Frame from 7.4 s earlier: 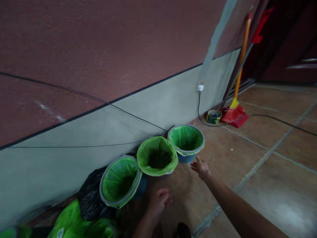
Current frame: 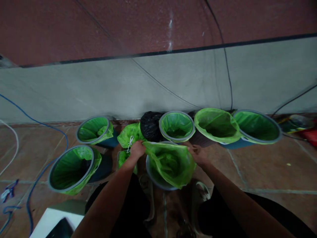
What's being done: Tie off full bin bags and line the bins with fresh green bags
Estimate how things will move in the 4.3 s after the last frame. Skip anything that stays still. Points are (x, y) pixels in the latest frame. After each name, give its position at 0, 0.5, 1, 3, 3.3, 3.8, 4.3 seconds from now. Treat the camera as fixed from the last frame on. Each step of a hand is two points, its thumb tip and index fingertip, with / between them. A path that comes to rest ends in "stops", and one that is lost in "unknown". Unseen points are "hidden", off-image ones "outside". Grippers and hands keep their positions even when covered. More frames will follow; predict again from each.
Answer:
green drawstring bin bag: (169, 164) (169, 161) (169, 165) (169, 163) (171, 164) (177, 168) (172, 167)
left hand: (143, 146)/(144, 145) (137, 154)/(139, 153) (146, 155)/(148, 149) (179, 140)/(182, 136) (181, 143)/(181, 149) (186, 151)/(183, 158) (185, 149)/(186, 155)
right hand: (189, 149)/(190, 148) (204, 151)/(201, 151) unknown

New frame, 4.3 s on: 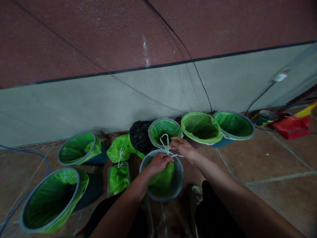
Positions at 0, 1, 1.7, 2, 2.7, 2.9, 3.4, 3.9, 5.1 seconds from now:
green drawstring bin bag: (162, 178) (158, 181) (156, 178) (156, 180) (159, 180) stops
left hand: (173, 158)/(174, 163) (166, 160)/(174, 158) (165, 150)/(167, 151) (168, 148)/(168, 149) (169, 150)/(168, 154) (169, 150)/(168, 155) (166, 148)/(165, 151) (164, 147)/(164, 151) (168, 158)/(166, 165)

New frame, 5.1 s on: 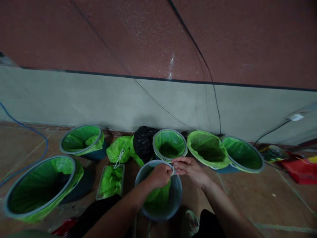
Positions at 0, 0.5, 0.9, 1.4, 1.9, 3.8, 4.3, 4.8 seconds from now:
left hand: (170, 172)/(167, 180) (168, 165)/(169, 173) (169, 164)/(169, 166) (171, 170)/(174, 165) (169, 162)/(174, 157) (173, 161)/(171, 161) unknown
right hand: (172, 163)/(170, 163) (167, 166)/(165, 164) (170, 165)/(171, 172) (173, 173)/(169, 172) (171, 169)/(167, 164) (167, 180)/(163, 180) (170, 176)/(164, 165) (164, 171)/(159, 171)

